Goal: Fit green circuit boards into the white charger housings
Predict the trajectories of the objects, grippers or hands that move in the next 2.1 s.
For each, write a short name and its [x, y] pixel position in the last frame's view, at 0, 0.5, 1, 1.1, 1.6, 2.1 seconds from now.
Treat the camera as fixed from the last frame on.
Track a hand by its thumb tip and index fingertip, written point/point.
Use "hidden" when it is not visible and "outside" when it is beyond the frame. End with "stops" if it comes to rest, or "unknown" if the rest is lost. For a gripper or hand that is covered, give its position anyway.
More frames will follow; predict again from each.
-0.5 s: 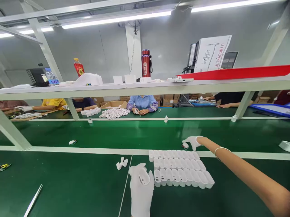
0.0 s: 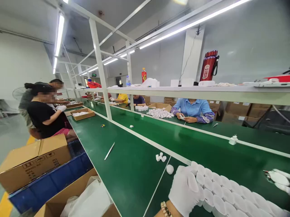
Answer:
white charger housing: [193, 183] [201, 193] [203, 197] [204, 195] [209, 205] [205, 203]
green circuit board with white rounded cap: [252, 189] [239, 194] [221, 202] [224, 200] [230, 212] [225, 215]
left hand: [197, 184]/[193, 174] [205, 190]/[206, 180] [207, 194]/[208, 177] [215, 203]/[207, 180] [211, 212]/[209, 206] outside/[214, 212]

